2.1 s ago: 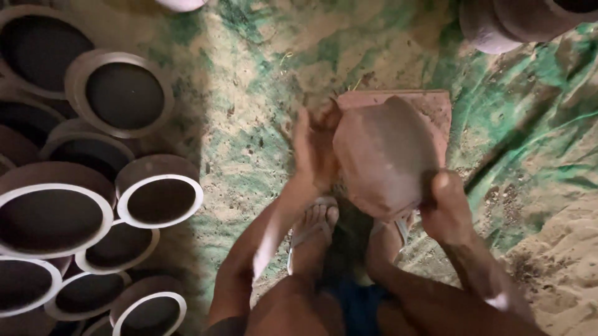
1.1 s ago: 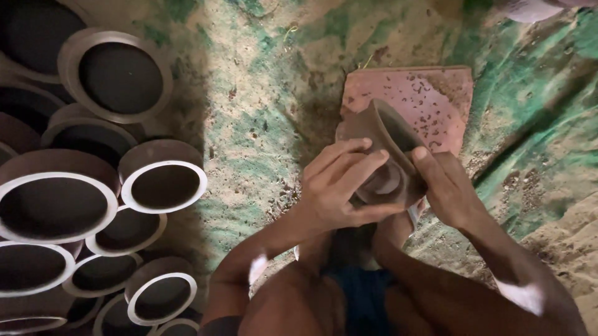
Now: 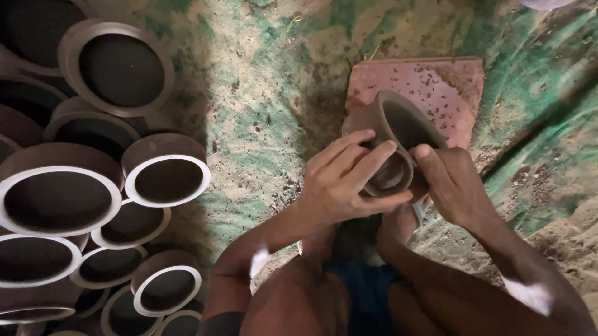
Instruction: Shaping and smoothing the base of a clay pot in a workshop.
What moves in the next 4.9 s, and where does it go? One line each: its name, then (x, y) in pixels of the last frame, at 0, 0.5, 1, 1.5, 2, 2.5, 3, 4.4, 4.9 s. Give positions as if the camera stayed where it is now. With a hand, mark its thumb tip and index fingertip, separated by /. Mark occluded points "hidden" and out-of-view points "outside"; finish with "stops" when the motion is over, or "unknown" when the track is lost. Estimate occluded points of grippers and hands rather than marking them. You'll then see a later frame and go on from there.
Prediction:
brown clay pot: (394, 142) (396, 142) (406, 146) (414, 140) (415, 140) (400, 137) (391, 160) (392, 153) (395, 149)
small ring scraping tool: (387, 171) (341, 196) (382, 178) (344, 188) (380, 175) (414, 210) (376, 92) (394, 183) (394, 177)
left hand: (409, 190)/(392, 142) (358, 214)/(347, 174) (403, 196)/(385, 147) (364, 207)/(352, 168) (393, 196)/(383, 148) (412, 238)/(430, 188) (351, 86)/(374, 83) (411, 207)/(396, 150) (410, 200)/(397, 154)
right hand: (425, 148)/(412, 174) (437, 142)/(438, 180) (460, 121)/(443, 139) (473, 128)/(457, 143) (477, 119)/(449, 148) (456, 129)/(427, 155) (422, 200)/(427, 202) (433, 153)/(405, 173) (435, 152)/(413, 178)

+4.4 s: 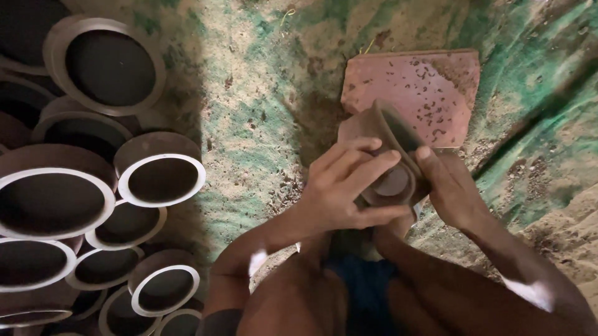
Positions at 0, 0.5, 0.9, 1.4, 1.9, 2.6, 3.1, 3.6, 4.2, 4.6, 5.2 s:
brown clay pot: (386, 151) (389, 147) (392, 148) (398, 143) (404, 150) (417, 142) (421, 142) (440, 133) (430, 137) (428, 151) (427, 139)
small ring scraping tool: (389, 183) (388, 177) (387, 180) (369, 187) (373, 186) (333, 185) (348, 104) (394, 156) (342, 160) (352, 105) (372, 197)
left hand: (406, 207)/(391, 150) (405, 199)/(392, 154) (409, 203)/(394, 149) (387, 204)/(377, 161) (389, 208)/(378, 157) (352, 200)/(340, 159) (327, 105)/(356, 90) (413, 185)/(392, 123) (357, 187)/(345, 142) (326, 101)/(361, 84) (385, 220)/(368, 167)
right hand: (426, 151)/(399, 172) (429, 151)/(407, 176) (429, 148)/(414, 175) (434, 146)/(423, 180) (460, 127)/(438, 160) (480, 118)/(445, 133) (487, 127)/(452, 117) (508, 132)/(471, 106) (511, 115)/(468, 89) (500, 149)/(460, 127) (504, 119)/(462, 100)

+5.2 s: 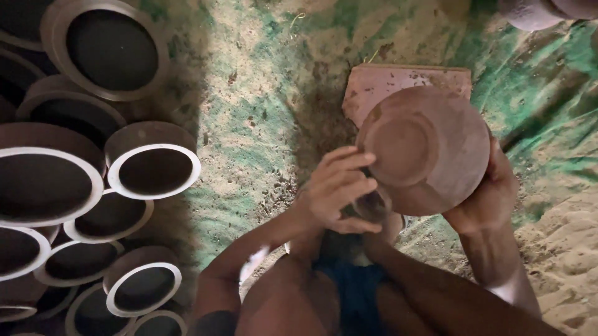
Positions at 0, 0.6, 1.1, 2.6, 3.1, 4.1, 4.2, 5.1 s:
brown clay pot: (424, 150) (442, 152) (427, 162) (441, 146) (438, 153) (431, 144) (434, 142) (438, 152)
small ring scraping tool: (371, 203) (398, 193) (389, 124) (393, 184) (370, 114) (340, 140) (362, 180) (394, 136)
left hand: (381, 226)/(371, 173) (409, 223)/(400, 167) (398, 145)/(389, 102) (401, 217)/(388, 154) (381, 127)/(381, 98) (360, 159)/(340, 110) (374, 202)/(359, 145) (402, 160)/(394, 107)
right hand: (499, 138)/(460, 116) (502, 159)/(465, 133) (479, 185)/(446, 155) (492, 182)/(457, 148) (482, 198)/(431, 181) (507, 151)/(478, 120) (506, 149)/(475, 116) (475, 186)/(442, 170)

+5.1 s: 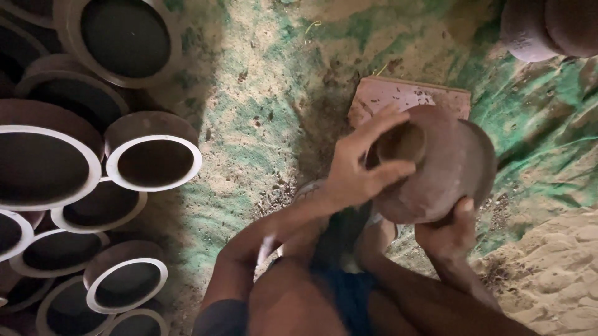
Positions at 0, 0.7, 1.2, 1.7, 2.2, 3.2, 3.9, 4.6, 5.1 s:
brown clay pot: (432, 164) (433, 165) (448, 148) (436, 155) (435, 172) (413, 158) (130, 112) (107, 68) (107, 68)
small ring scraping tool: (401, 145) (363, 117) (337, 147) (363, 166) (405, 165) (241, 192) (223, 181) (207, 185) (230, 180)
left hand: (408, 167)/(402, 117) (341, 109)/(371, 108) (351, 174)/(342, 125) (372, 191)/(375, 137) (405, 199)/(416, 134) (255, 199)/(232, 175) (234, 189)/(214, 169) (221, 194)/(199, 172) (230, 177)/(223, 168)
right hand: (466, 199)/(433, 182) (519, 181)/(468, 141) (516, 165)/(490, 130) (507, 172)/(479, 146) (501, 173)/(467, 153) (418, 152)/(419, 146) (118, 99)/(128, 98) outside outside

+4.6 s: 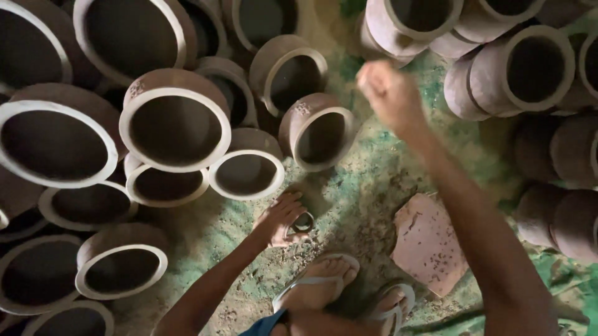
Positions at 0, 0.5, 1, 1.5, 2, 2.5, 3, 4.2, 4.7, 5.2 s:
small ring scraping tool: (301, 222) (295, 226) (371, 212) (465, 212) hidden hidden hidden (428, 246) (438, 247) (478, 250)
brown clay pot: (413, 19) (435, 23) (504, 295) outside outside outside (495, 281) (463, 274) (463, 275) (457, 274)
reddish clay tile: (432, 243) (432, 243) (432, 243) (432, 243) (432, 243) (432, 216) (520, 266) stops
left hand: (306, 235)/(303, 209) (297, 223)/(295, 213) (382, 220)/(383, 198) (472, 224)/(465, 196) (473, 252)/(478, 241) (456, 211)/(457, 199) (471, 301)/(462, 277) (435, 265)/(434, 239) (447, 262)/(448, 240) (482, 265)/(484, 251)
right hand: (364, 76)/(363, 72) (415, 58)/(433, 54) (507, 315)/(505, 315) outside outside outside (467, 303)/(471, 301) (422, 295)/(435, 282) (423, 274)/(431, 278) (418, 277)/(426, 279)

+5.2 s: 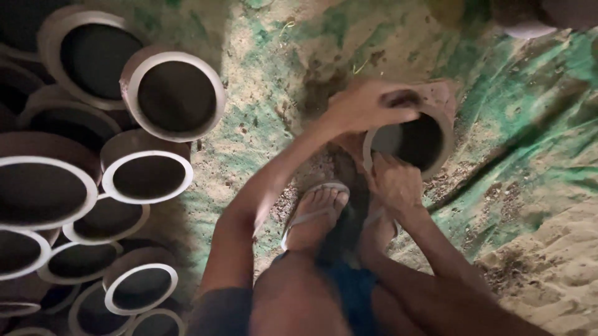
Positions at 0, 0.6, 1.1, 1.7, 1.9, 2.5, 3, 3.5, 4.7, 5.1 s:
small ring scraping tool: (399, 100) (327, 160) (364, 118) (451, 120) (364, 106) (399, 103) (382, 92) (375, 115) (358, 123) (358, 141)
brown clay pot: (407, 138) (401, 144) (407, 142) (378, 154) (394, 150) (389, 145) (393, 142) (406, 145) (377, 183) (382, 183)
left hand: (410, 118)/(412, 94) (341, 168)/(331, 138) (377, 126)/(375, 101) (438, 144)/(448, 121) (378, 125)/(377, 87) (413, 121)/(413, 100) (397, 113)/(398, 85) (383, 120)/(381, 97) (348, 122)/(370, 115) (353, 161)/(366, 118)
right hand: (368, 169)/(378, 166) (383, 185)/(388, 173) (359, 166)/(374, 170) (396, 192)/(383, 179) (395, 191)/(388, 161) (358, 185)/(368, 177) (403, 182)/(400, 166) (361, 172)/(375, 172) (425, 198)/(412, 217) (414, 190)/(404, 209)

